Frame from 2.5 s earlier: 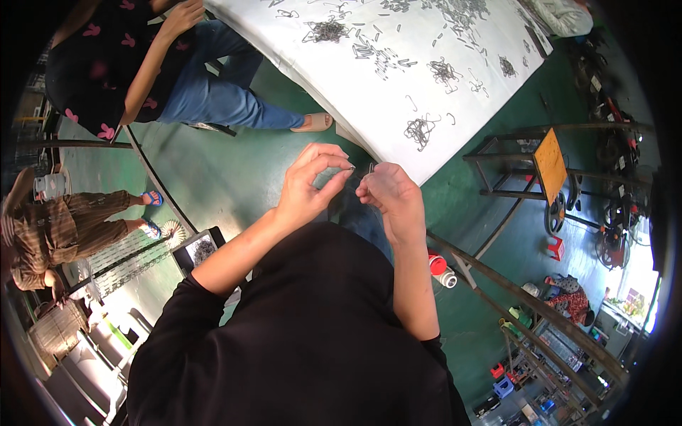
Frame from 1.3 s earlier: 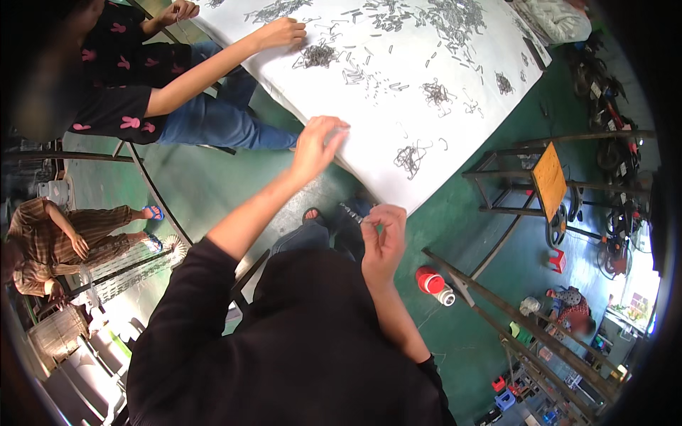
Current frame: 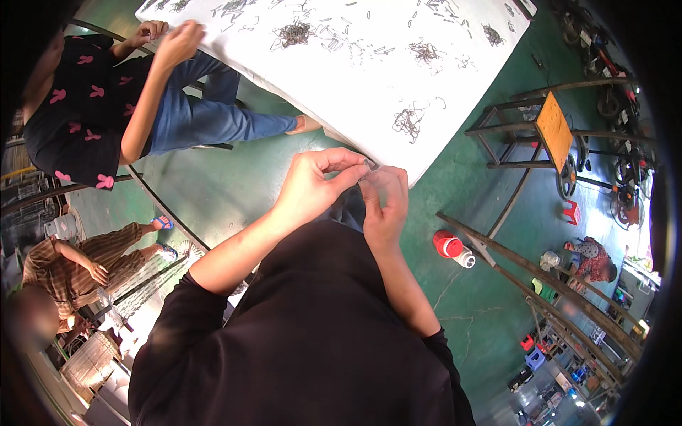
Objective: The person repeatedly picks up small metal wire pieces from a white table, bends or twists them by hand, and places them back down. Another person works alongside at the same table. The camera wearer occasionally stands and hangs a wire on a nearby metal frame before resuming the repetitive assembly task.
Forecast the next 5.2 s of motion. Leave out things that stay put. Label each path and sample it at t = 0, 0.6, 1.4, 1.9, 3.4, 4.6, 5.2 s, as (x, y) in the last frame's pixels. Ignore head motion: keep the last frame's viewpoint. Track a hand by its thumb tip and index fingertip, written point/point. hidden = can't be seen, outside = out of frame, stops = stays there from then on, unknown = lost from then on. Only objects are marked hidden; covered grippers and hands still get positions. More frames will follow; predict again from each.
strip of assembled metal clips and hooks: (368, 166) (345, 153) (348, 156) (347, 171) (358, 165) (343, 152) (337, 160)
bent wire hook: hidden hidden (438, 64) (353, 172) hidden hidden hidden
left hand: (360, 171)/(363, 166) (342, 169)/(346, 160) (350, 174)/(350, 164) (339, 179)/(342, 169) (383, 70)/(381, 68) (336, 168)/(337, 160) (338, 162)/(337, 155)
right hand: (363, 180)/(368, 179) (418, 71)/(425, 57) (437, 64)/(439, 67) (357, 171)/(357, 169) (357, 177)/(364, 175) (446, 62)/(446, 60) (446, 75)/(447, 75)

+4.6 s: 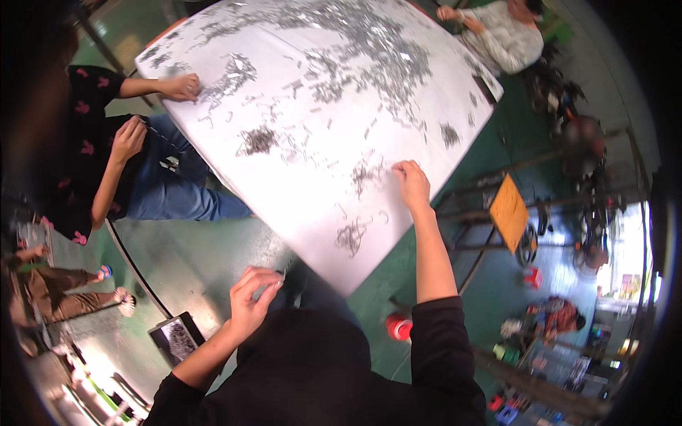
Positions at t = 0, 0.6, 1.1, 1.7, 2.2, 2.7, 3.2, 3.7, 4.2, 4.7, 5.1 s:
strip of assembled metal clips and hooks: (285, 273) (278, 280) (273, 287) (279, 287) (286, 273) (292, 276) (288, 288) (278, 293) (277, 282) (287, 271) (278, 279)
bent wire hook: hidden (392, 184) (288, 285) (282, 287) hidden hidden hidden hidden hidden hidden hidden
bent wire hook: hidden hidden hidden hidden hidden hidden hidden hidden hidden (367, 153) (371, 179)
small metal clip: hidden hidden hidden hidden hidden hidden (310, 181) (279, 285) hidden hidden hidden
left hand: (278, 285)/(279, 280) (279, 281)/(279, 276) (269, 293)/(269, 286) (273, 288)/(269, 276) (286, 277)/(281, 264) (334, 162)/(331, 159) (318, 196)/(314, 194) (277, 288)/(276, 282) (274, 287)/(273, 281) (284, 286)/(282, 283) (279, 290)/(277, 287)
right hand: (396, 173)/(397, 171) (395, 185)/(396, 185) (293, 291)/(292, 286) (284, 285)/(285, 280) (289, 282)/(292, 277) (292, 295)/(294, 290) (286, 298)/(290, 295) (278, 297)/(284, 296) (312, 262)/(318, 254) (367, 153)/(374, 155) (369, 180)/(373, 181)

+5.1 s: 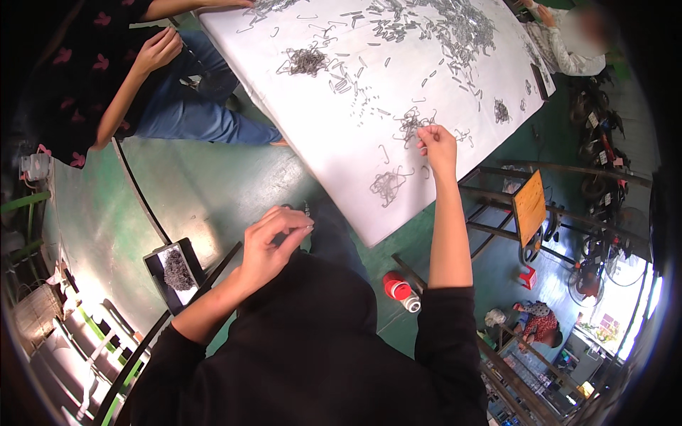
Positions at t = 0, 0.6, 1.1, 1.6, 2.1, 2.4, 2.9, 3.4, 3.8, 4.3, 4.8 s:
strip of assembled metal clips and hooks: (308, 216) (312, 232) (313, 222) (320, 217) (316, 225) (317, 229) (312, 215) (307, 214) (302, 222) (313, 236) (315, 224)
bent wire hook: (419, 130) (320, 236) hidden hidden hidden hidden hidden hidden hidden hidden hidden
bent wire hook: hidden hidden hidden hidden hidden hidden hidden (421, 103) (401, 151) (316, 239) hidden
small metal clip: hidden hidden hidden hidden (341, 185) (324, 216) hidden hidden hidden hidden hidden
left hand: (307, 229)/(306, 226) (305, 236)/(308, 229) (313, 187)/(315, 172) (380, 111)/(380, 107) (336, 189)/(338, 183) (316, 222)/(319, 215) (306, 225)/(307, 218) (303, 229)/(303, 225) (298, 227)/(299, 221) (304, 238)/(310, 230) (345, 143)/(347, 133)
right hand: (418, 130)/(421, 133) (326, 236)/(327, 231) (316, 235)/(325, 233) (316, 237)/(320, 234) (318, 233)/(324, 230) (316, 232)/(321, 231) (382, 172)/(384, 161) (424, 106)/(425, 103) (403, 153)/(401, 149) (322, 238)/(322, 234) (321, 236)/(325, 235)

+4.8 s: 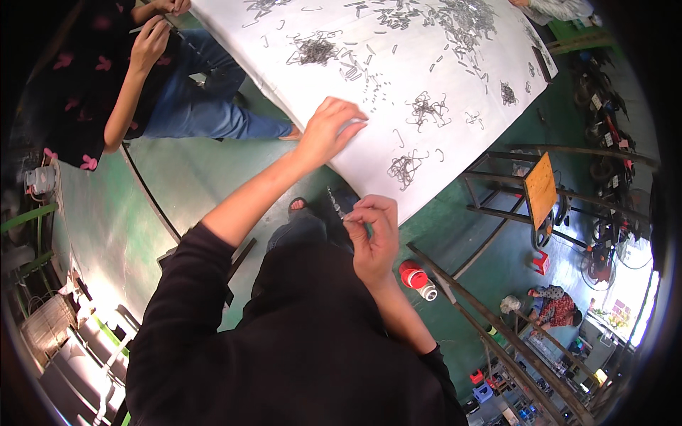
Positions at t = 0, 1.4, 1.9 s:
strip of assembled metal clips and hooks: (338, 207) (357, 204) (335, 200)
left hand: (360, 128)/(362, 118) (348, 208)/(353, 202) (330, 208)/(334, 201)
right hand: (345, 219)/(349, 217) (349, 213)/(355, 211) (429, 120)/(428, 119)

